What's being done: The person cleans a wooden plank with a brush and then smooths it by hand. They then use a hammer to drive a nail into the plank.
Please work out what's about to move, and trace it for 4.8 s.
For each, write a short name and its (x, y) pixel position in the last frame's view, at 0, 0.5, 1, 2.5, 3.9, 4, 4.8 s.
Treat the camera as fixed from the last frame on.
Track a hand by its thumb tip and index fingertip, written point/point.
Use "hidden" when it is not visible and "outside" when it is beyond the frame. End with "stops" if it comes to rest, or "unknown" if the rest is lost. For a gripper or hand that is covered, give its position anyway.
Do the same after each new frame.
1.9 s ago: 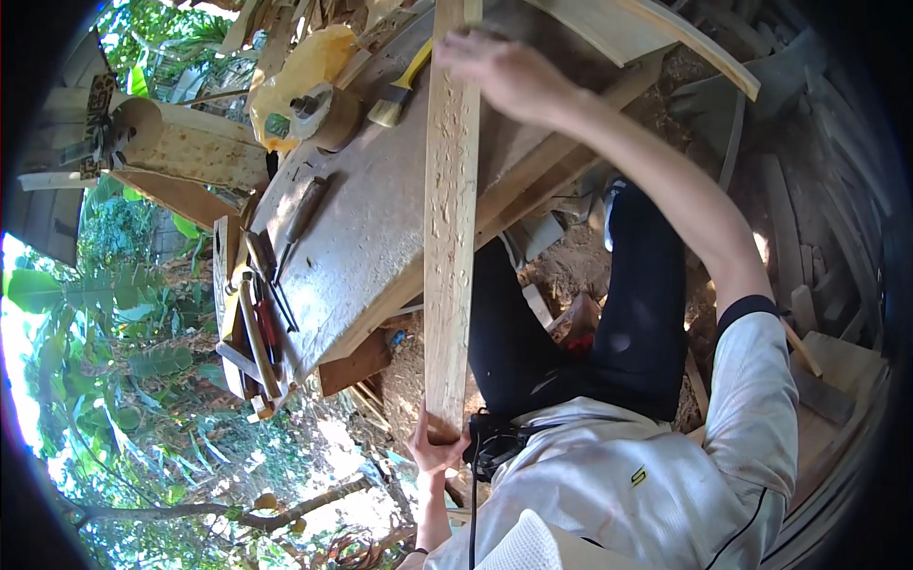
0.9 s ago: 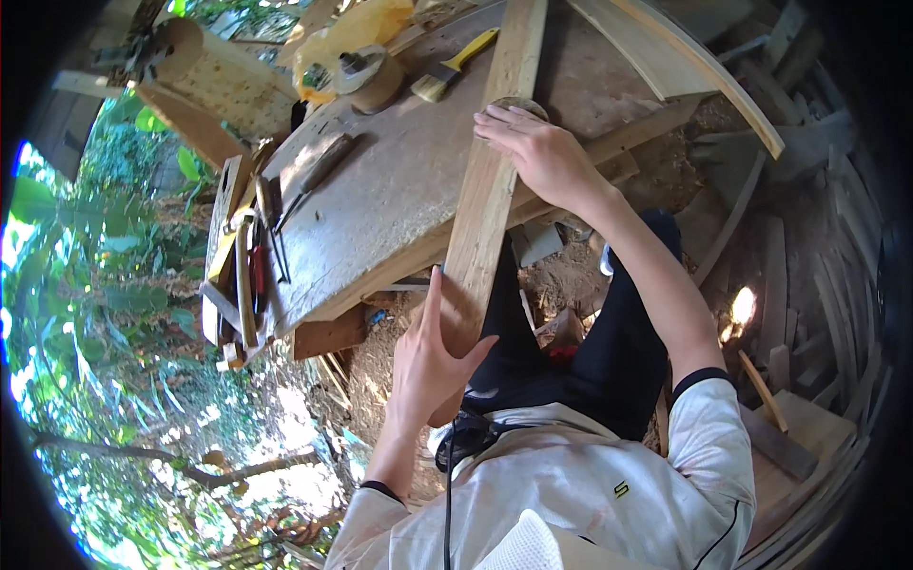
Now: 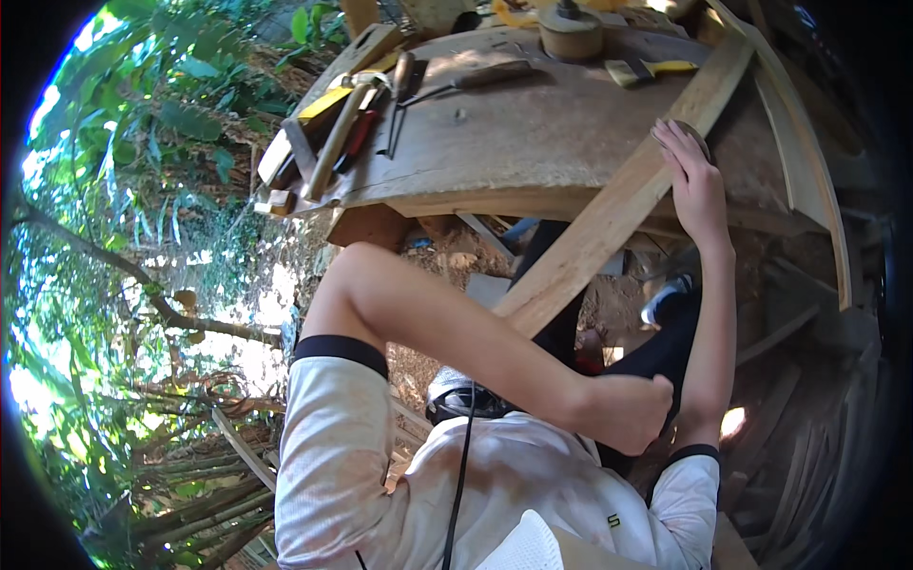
long wooden plank: (632, 192) (605, 224) (610, 230) (541, 226) (553, 199) (546, 205) (578, 193)
round sanding disc: (685, 144) (674, 159) (527, 333) hidden (660, 120) (630, 143) (679, 132)
left hand: (623, 427)/(635, 410) (487, 287)/(529, 321) (468, 276)/(535, 326) (392, 340)/(409, 349) (367, 356)/(372, 355) (358, 354)/(360, 350) (426, 284)/(462, 325)
right hand: (668, 149)/(660, 127) (637, 179)/(630, 154) (540, 360)/(522, 333) (638, 150)/(626, 138) (657, 135)/(639, 114) (647, 140)/(628, 121) (634, 161)/(616, 143)

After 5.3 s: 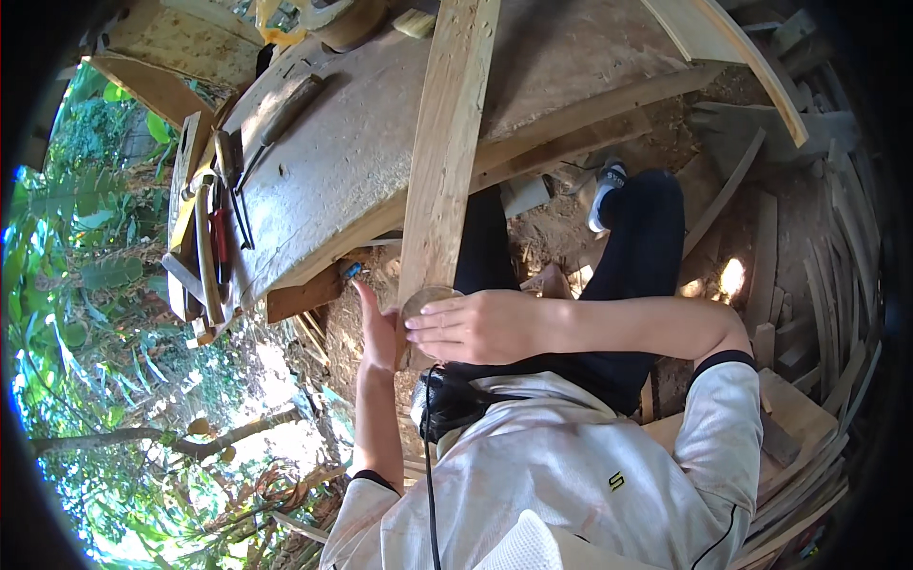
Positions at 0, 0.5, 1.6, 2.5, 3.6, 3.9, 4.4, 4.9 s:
long wooden plank: (447, 135) (444, 146) (428, 157) (414, 140) (476, 173) (479, 172) (487, 163) (490, 145)
round sanding disc: (428, 313) (441, 315) (450, 65) outside (540, 35) (555, 25) outside (530, 64)
left hand: (342, 287)/(428, 284) (365, 266)/(438, 268) (339, 340)/(379, 356) (314, 393)/(336, 394) (366, 393)/(332, 396) (373, 393)/(346, 402) (379, 383)/(353, 394) (391, 375)/(362, 376)
right hand: (446, 329)/(420, 322) (462, 352)/(441, 344) (457, 87)/(425, 90) outside (538, 53)/(514, 44) (564, 45)/(539, 31) (593, 9)/outside (554, 65)/(519, 51)

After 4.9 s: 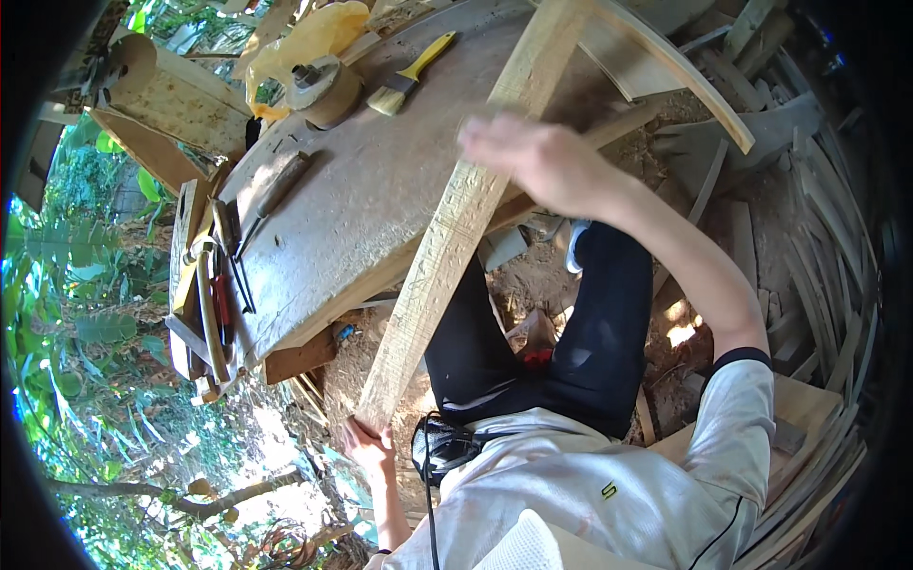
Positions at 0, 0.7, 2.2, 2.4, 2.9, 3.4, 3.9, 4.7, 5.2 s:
long wooden plank: (468, 202) (491, 175) (427, 188) (426, 201) (428, 225) (410, 228) (400, 235) (414, 214) (421, 181)
round sanding disc: (495, 128) (470, 203) (401, 235) (396, 305) (455, 136) (446, 92) (412, 150) (454, 71) (392, 317)
left hand: (389, 424)/(362, 426) (410, 378)/(361, 380) (405, 383)/(359, 358) (403, 382)/(369, 367) (379, 418)/(355, 409) (379, 438)/(356, 433) (392, 454)/(361, 448) (391, 414)/(369, 414) (404, 356)/(379, 355)
right hand: (516, 128)/(485, 117) (485, 217)/(456, 203) (400, 306)/(377, 291) (400, 313)/(382, 306) (439, 184)/(414, 175) (437, 160)/(412, 154) (414, 154)/(395, 147) (439, 132)/(412, 124) (397, 317)/(377, 313)

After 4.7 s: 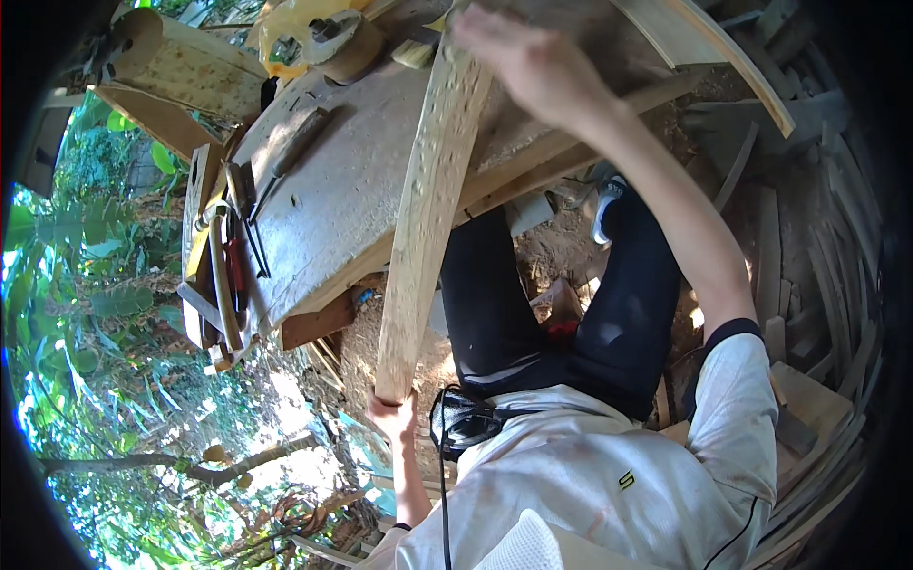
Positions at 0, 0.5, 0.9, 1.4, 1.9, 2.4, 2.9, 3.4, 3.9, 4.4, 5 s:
long wooden plank: (435, 178) (444, 143) (448, 133) (456, 147) (441, 179) (433, 188) (457, 175) (474, 165) (466, 162) (426, 196) (414, 170)
round sanding disc: (478, 26) (413, 283) (415, 204) (427, 197) (466, 102) outside (440, 166) (494, 19) (424, 256) (409, 82) (394, 215)
left hand: (409, 385)/(387, 385) (424, 325)/(398, 324) (427, 305)/(405, 301) (421, 324)/(393, 318) (399, 388)/(376, 383) (398, 423)/(371, 418) (410, 413)/(383, 412) (418, 398)/(388, 394) (414, 406)/(399, 397) (414, 425)/(400, 425) (412, 424)/(406, 419)
right hand: (464, 89)/(434, 80) (418, 284)/(397, 280) (418, 279)/(398, 269) (447, 210)/(417, 202) (469, 138)/(443, 133) (478, 46)/(448, 34) (456, 155)/(432, 153) (486, 67)/(455, 60) (433, 261)/(413, 255) (421, 155)/(397, 153) (406, 13)/(377, 13)

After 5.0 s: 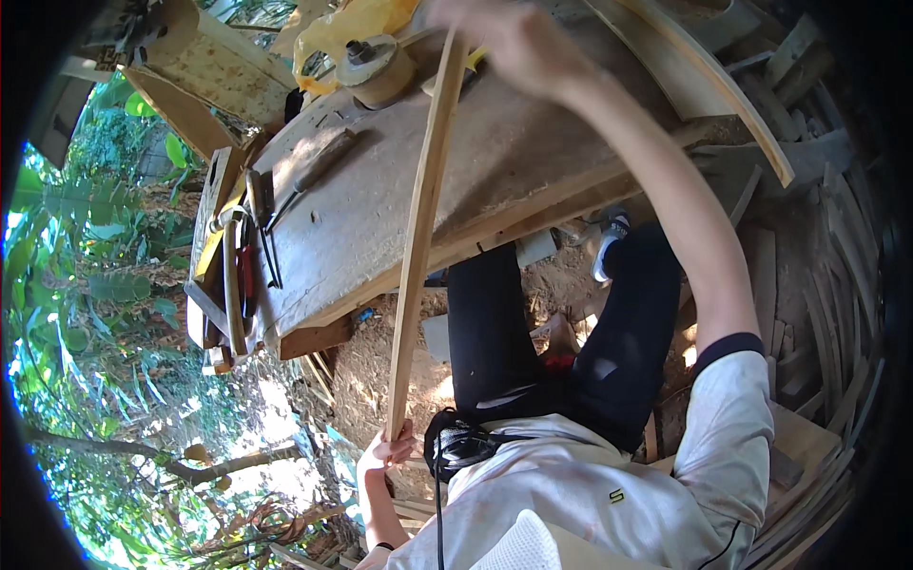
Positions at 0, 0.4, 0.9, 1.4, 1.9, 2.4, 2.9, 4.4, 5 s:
long wooden plank: (425, 199) (424, 199) (414, 215) (448, 221) (416, 198) (441, 209) (435, 230) (444, 196) (429, 171)
round sanding disc: (414, 240) (399, 316) (388, 389) (477, 133) (332, 359) (396, 250) (439, 177) (350, 366) (595, 227)
left hand: (406, 445)/(400, 439) (396, 448)/(393, 444) (394, 449)/(391, 446) (352, 435)/(327, 434) (337, 419)/(314, 434) (358, 419)/(334, 430) (348, 427)/(328, 442) (357, 441)/(325, 437) (354, 366)/(293, 342)
right hand: (437, 53)/(410, 50) outside (402, 397)/(383, 396) (487, 170)/(459, 151) (360, 387)/(330, 381) (397, 285)/(382, 273) (434, 207)/(415, 196) (360, 388)/(337, 378) (604, 245)/(591, 222)

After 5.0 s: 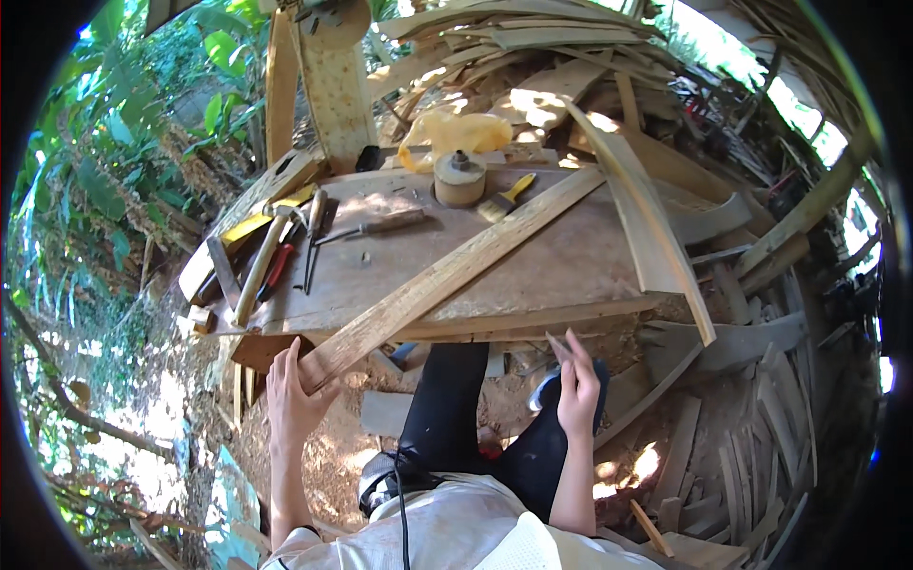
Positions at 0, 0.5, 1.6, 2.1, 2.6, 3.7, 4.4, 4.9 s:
round sanding disc: (561, 348) (466, 386) (299, 280) stops
claw hammer with wooden handle: (261, 265) (261, 265) (261, 265) (261, 265) (262, 262) (619, 416) (602, 416) (580, 411)
small metal nail: hidden (414, 193) (414, 193) (414, 193) (414, 193) hidden (368, 182) (398, 217)
left hand: (334, 387)/(293, 342) (455, 411)/(441, 381) (395, 231)/(389, 212) (339, 256)/(320, 242) (259, 300)/(239, 311) (395, 185)/(382, 195) (387, 195)/(378, 193) (427, 310)/(426, 305)
right hand: (565, 359)/(560, 342) (480, 377)/(474, 373) (526, 371)/(516, 362) (531, 371)/(522, 362) (507, 365)/(496, 359) (628, 397)/(621, 396) (599, 392)/(591, 394) (572, 393)/(564, 391)

